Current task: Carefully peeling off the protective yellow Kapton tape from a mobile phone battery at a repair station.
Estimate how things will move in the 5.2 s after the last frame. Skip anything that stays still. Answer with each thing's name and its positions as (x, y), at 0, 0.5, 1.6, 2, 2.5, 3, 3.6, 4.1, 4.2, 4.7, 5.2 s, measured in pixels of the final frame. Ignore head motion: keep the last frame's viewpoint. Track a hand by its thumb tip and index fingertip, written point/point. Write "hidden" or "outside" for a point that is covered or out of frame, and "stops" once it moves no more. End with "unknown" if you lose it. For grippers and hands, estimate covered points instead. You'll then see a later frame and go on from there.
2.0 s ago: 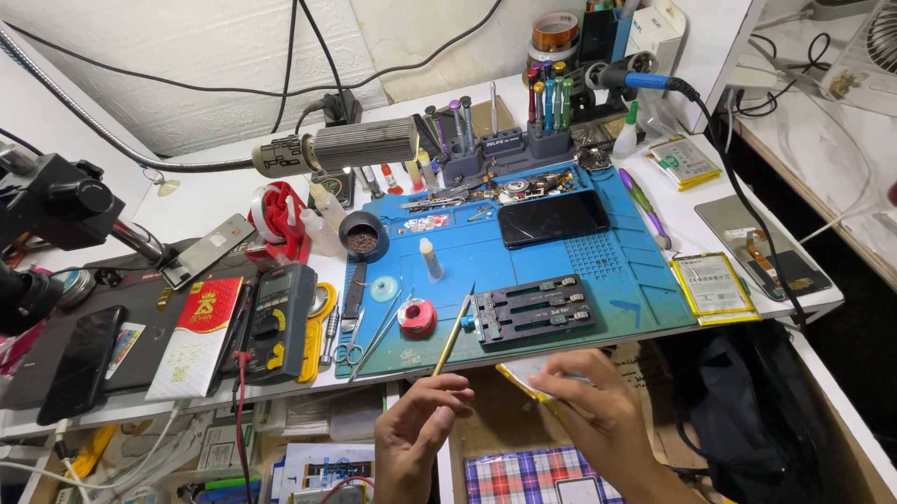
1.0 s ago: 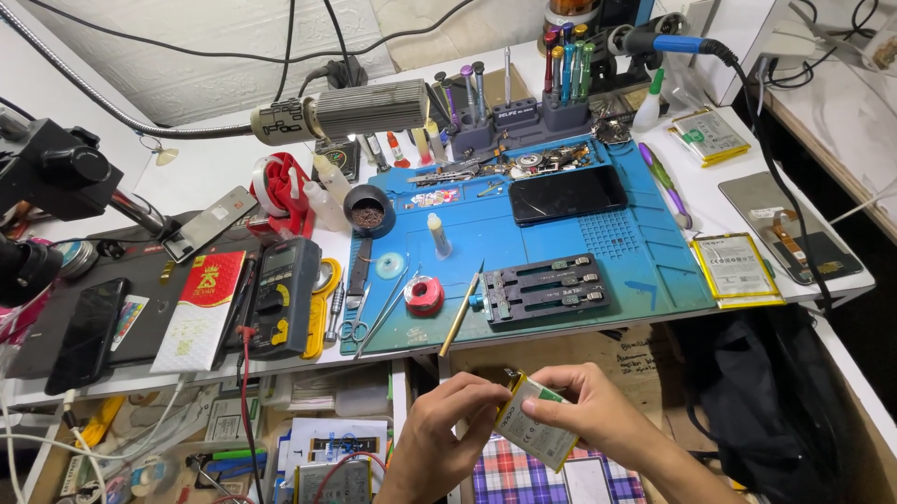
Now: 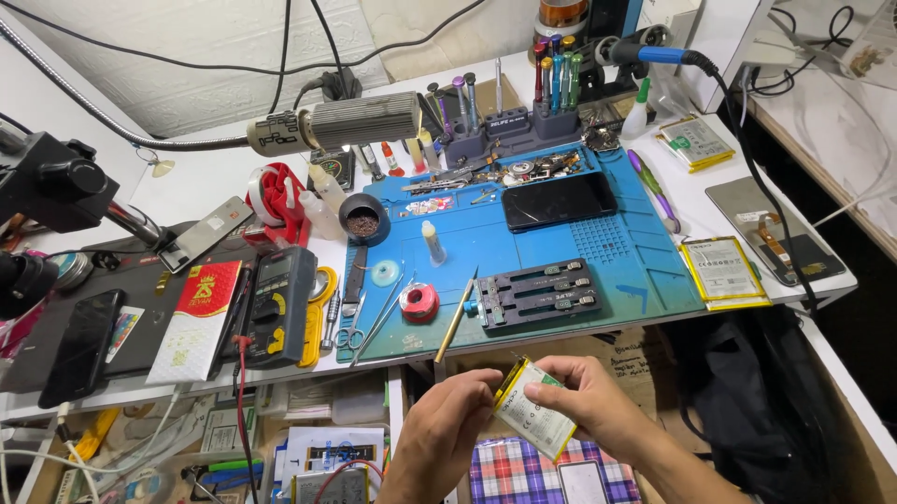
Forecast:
silver phone battery with yellow tape edges: (538, 410) (545, 390) (540, 389) (541, 388) (543, 385) (540, 388) (538, 395) (539, 389) (539, 389) (548, 406) (541, 400)
left hand: (486, 402)/(486, 408) (478, 396)/(478, 405) (486, 388)/(490, 356) (503, 397)/(502, 376) (494, 396)/(491, 386) (459, 378)/(481, 361) (491, 390)/(499, 387) (490, 386)/(490, 394) (488, 387)/(488, 395) (497, 407)/(479, 423) (493, 429)/(485, 392)
right hand: (524, 388)/(517, 394) (537, 368)/(527, 368) (536, 375)/(523, 367) (537, 369)/(529, 370) (541, 365)/(532, 363) (538, 372)/(528, 369) (527, 383)/(514, 380) (535, 376)/(524, 373) (537, 372)/(528, 370) (542, 380)/(529, 388) (550, 384)/(541, 395)

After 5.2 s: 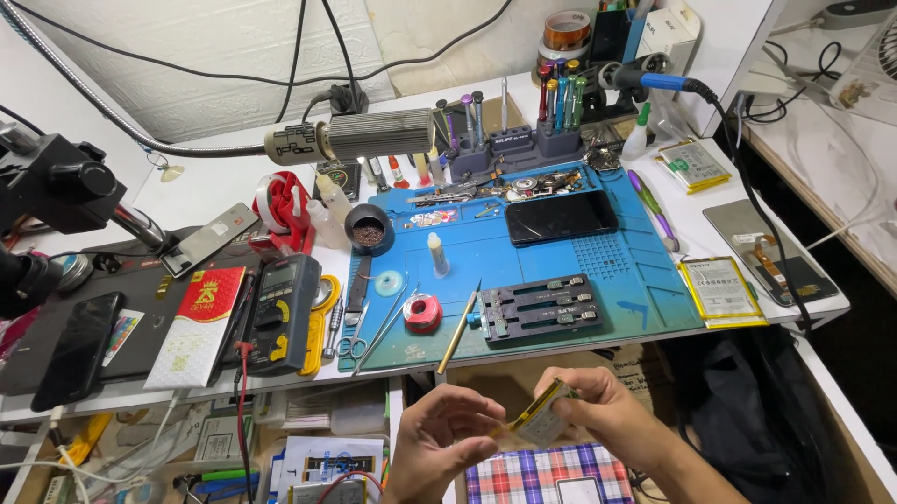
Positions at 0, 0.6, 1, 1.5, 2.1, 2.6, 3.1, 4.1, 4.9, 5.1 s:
silver phone battery with yellow tape edges: (545, 416) (547, 382) (522, 389) (527, 431) (533, 442) (532, 440) (526, 437) (539, 444) stops
left hand: (498, 444)/(490, 406) (493, 404)/(526, 397) (495, 399)/(507, 394) (500, 417)/(514, 420) (503, 423)/(493, 392) (489, 405)/(492, 413) (489, 402)/(492, 409) (495, 408)/(495, 412) (495, 409)/(488, 386) (491, 407)/(484, 394)
right hand: (554, 400)/(545, 411) (552, 412)/(536, 395) (524, 429)/(510, 406) (529, 402)/(515, 395) (522, 418)/(522, 438) (520, 422)/(519, 438) (521, 417)/(518, 432) (512, 415)/(537, 437) (509, 413)/(538, 436) (513, 407)/(540, 430)

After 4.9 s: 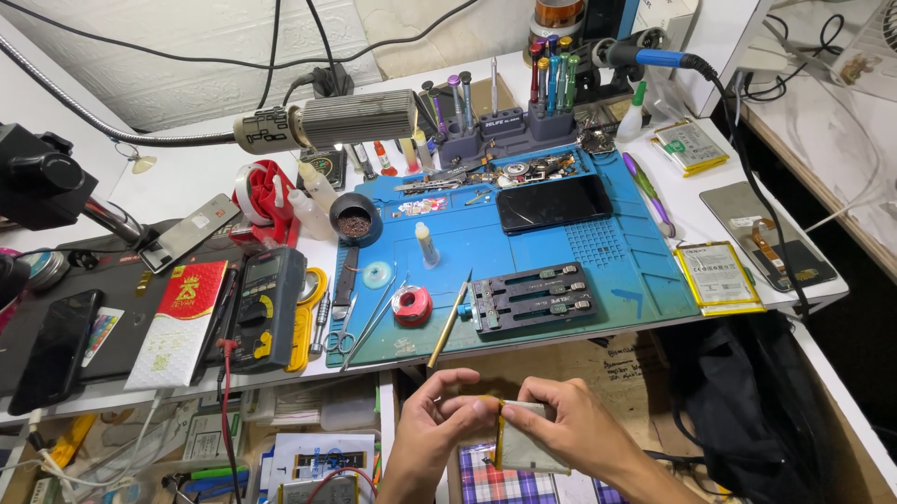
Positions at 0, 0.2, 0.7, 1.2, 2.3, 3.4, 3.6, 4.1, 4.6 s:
silver phone battery with yellow tape edges: (533, 437) (535, 431) (536, 426) (529, 428) (515, 425) (514, 433) stops
left hand: (486, 403)/(479, 379) (482, 401)/(474, 387) (510, 411)/(511, 405) (502, 405)/(505, 401) (488, 394)/(487, 392) (477, 391)/(492, 399) (493, 404)/(491, 399) (492, 400)/(490, 390) (483, 396)/(483, 400)
right hand: (500, 407)/(530, 429) (504, 400)/(532, 423) (512, 392)/(532, 416) (515, 399)/(522, 420) (512, 418)/(503, 419) stops

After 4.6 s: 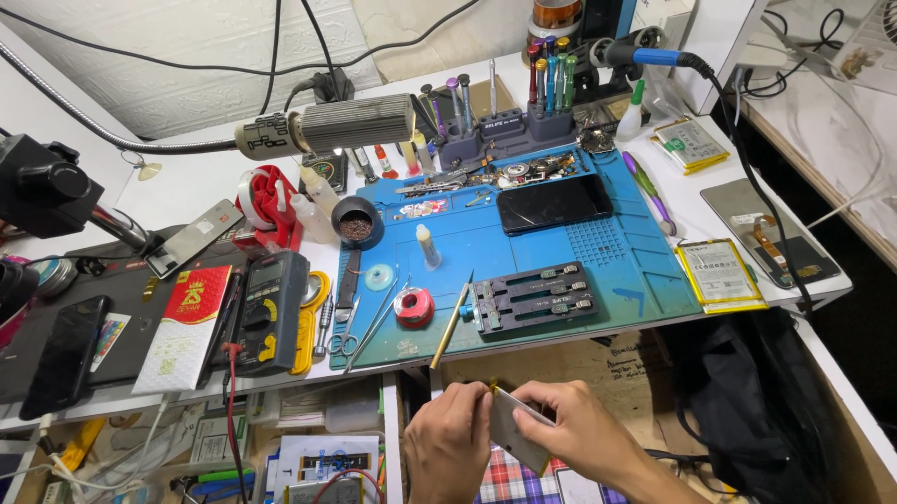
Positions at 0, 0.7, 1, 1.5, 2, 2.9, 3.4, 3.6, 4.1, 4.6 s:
silver phone battery with yellow tape edges: (520, 430) (521, 437) (520, 436) (521, 427) (525, 457) (546, 476) (551, 476) (553, 476) (542, 438) (544, 427)
left hand: (484, 395)/(484, 399) (483, 401)/(491, 409) (497, 408)/(491, 408) (493, 402)/(485, 401) (487, 425)/(496, 391) (497, 436)/(501, 441) (511, 437)/(513, 440) (511, 436)/(515, 440) (507, 417)/(490, 409) (519, 413)/(512, 402)
right hand: (517, 414)/(504, 421) (514, 411)/(501, 421) (516, 412)/(499, 419) (519, 409)/(501, 412) (515, 437)/(510, 454) (528, 450)/(524, 461) (519, 449)/(540, 454) (518, 448)/(539, 453) (515, 409)/(532, 425) (518, 397)/(531, 417)

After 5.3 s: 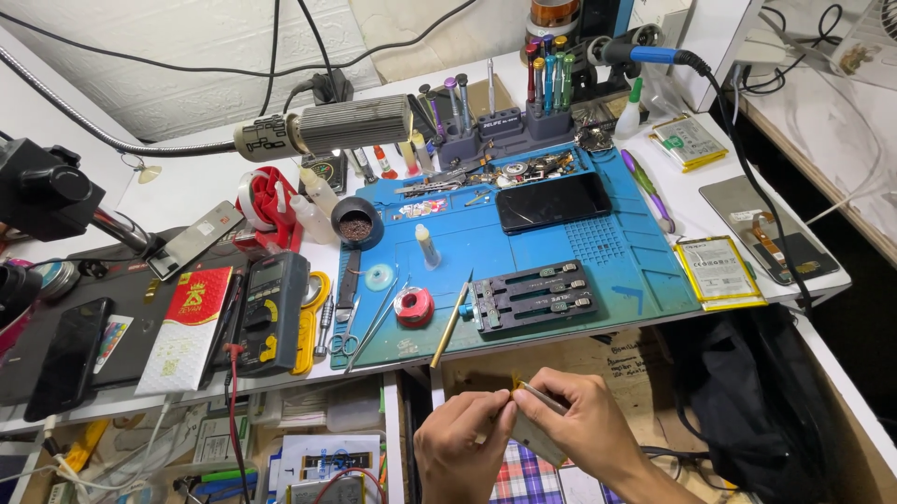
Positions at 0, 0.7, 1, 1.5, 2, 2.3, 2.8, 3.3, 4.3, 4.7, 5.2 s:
left hand: (513, 400)/(508, 403) (505, 392)/(505, 405) (497, 394)/(497, 417) (504, 406)/(502, 410) (513, 402)/(510, 404) (502, 390)/(495, 403) (494, 394)/(492, 403) (503, 406)/(506, 417) (501, 389)/(499, 407) (496, 405)/(499, 415) (515, 413)/(502, 403)

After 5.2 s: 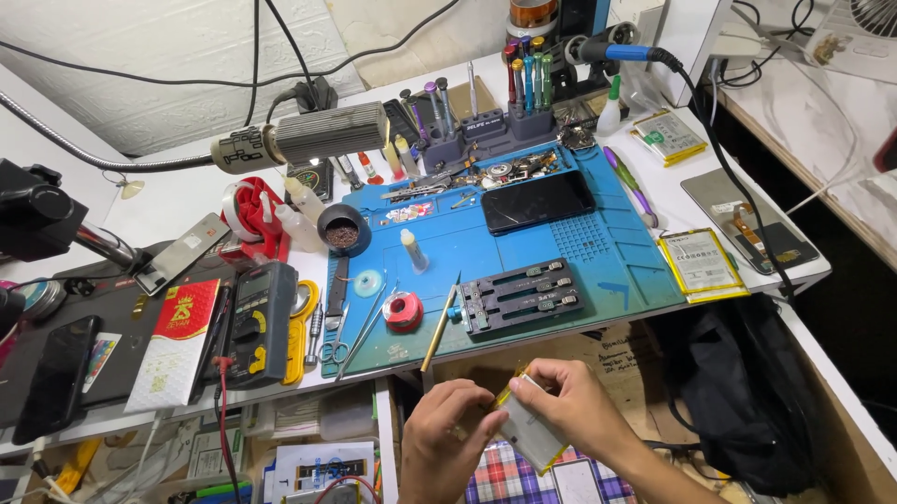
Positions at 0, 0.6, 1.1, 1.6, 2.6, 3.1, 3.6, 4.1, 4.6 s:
silver phone battery with yellow tape edges: (531, 423) (530, 422) (530, 427) (531, 416) (531, 436) (529, 437) (525, 444) (529, 422) (528, 431)
left hand: (504, 413)/(491, 404) (494, 395)/(488, 404) (489, 408)/(490, 415) (500, 412)/(489, 399) (503, 415)/(500, 416) (493, 410)/(495, 417) (491, 414)/(492, 428) (485, 406)/(481, 393) (503, 405)/(494, 406)
right hand: (511, 381)/(524, 407) (512, 381)/(529, 408) (508, 389)/(529, 414) (513, 379)/(524, 405) (507, 397)/(522, 419) (503, 398)/(520, 420) (502, 408)/(515, 427) (511, 383)/(523, 407) (505, 395)/(528, 417)

